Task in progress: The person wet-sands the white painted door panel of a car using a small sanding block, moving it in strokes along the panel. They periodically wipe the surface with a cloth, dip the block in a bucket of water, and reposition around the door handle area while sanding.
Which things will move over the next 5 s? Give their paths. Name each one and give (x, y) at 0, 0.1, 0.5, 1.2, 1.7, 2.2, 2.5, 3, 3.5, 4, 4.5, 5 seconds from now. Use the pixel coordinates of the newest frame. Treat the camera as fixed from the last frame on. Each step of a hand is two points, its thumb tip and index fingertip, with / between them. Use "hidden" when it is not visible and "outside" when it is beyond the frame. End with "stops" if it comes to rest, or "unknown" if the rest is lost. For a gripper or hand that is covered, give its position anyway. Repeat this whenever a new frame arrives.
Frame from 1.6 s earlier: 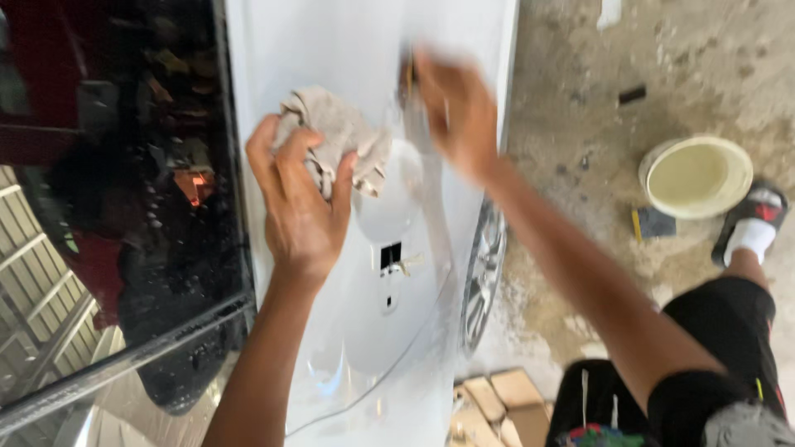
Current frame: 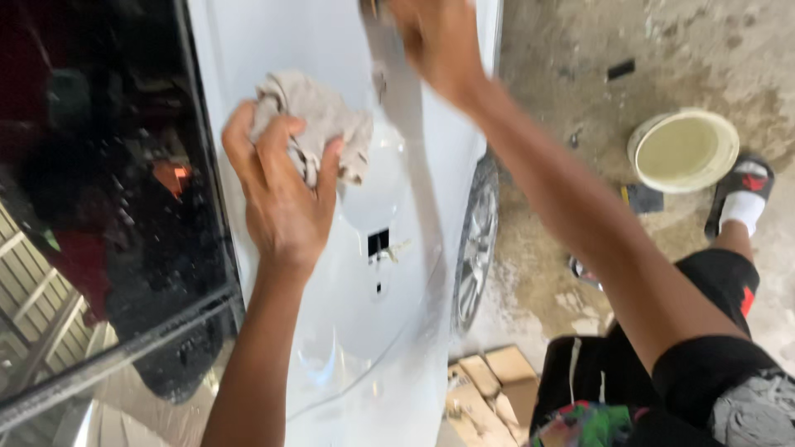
crumpled beige cloth: (313, 124) (315, 122) (315, 122) (316, 130) (313, 129) (317, 132) (319, 135) (318, 143) (315, 143) (319, 144) (319, 144) (317, 150)
small dark sanding block: (375, 9) (395, 73) (388, 30) (396, 50) (401, 65) (395, 113) (391, 111) (394, 102) outside (396, 38) (389, 141) (416, 4)
left hand: (339, 145)/(294, 122) (343, 142)/(297, 119) (345, 143)/(299, 118) (345, 148)/(302, 128) (341, 144)/(303, 127) (348, 151)/(310, 133) (347, 155)/(308, 136) (345, 162)/(305, 142) (344, 162)/(303, 144) (345, 162)/(307, 144) (345, 164)/(307, 146) (343, 167)/(304, 151)
right hand: (420, 69)/(404, 32) (419, 94)/(415, 63) (422, 77)/(408, 44) (412, 52)/(409, 17) (414, 93)/(411, 68) (394, 83)/(392, 52) (403, 78)/(401, 51) (399, 90)/(399, 59) (413, 10)/outside (407, 55)/(401, 33) (390, 113)/(384, 88) (415, 75)/(406, 47)

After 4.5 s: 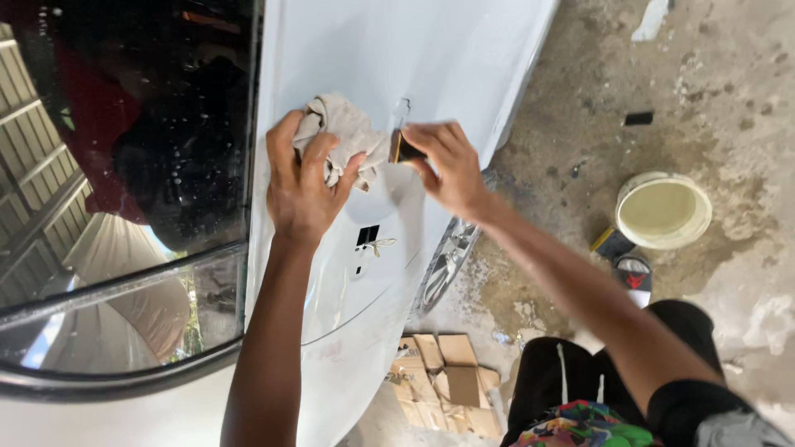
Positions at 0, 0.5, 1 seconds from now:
small dark sanding block: (405, 145) (466, 26) hidden
right hand: (413, 120)/(414, 99) (446, 89)/(445, 64) (454, 78)/(462, 59)

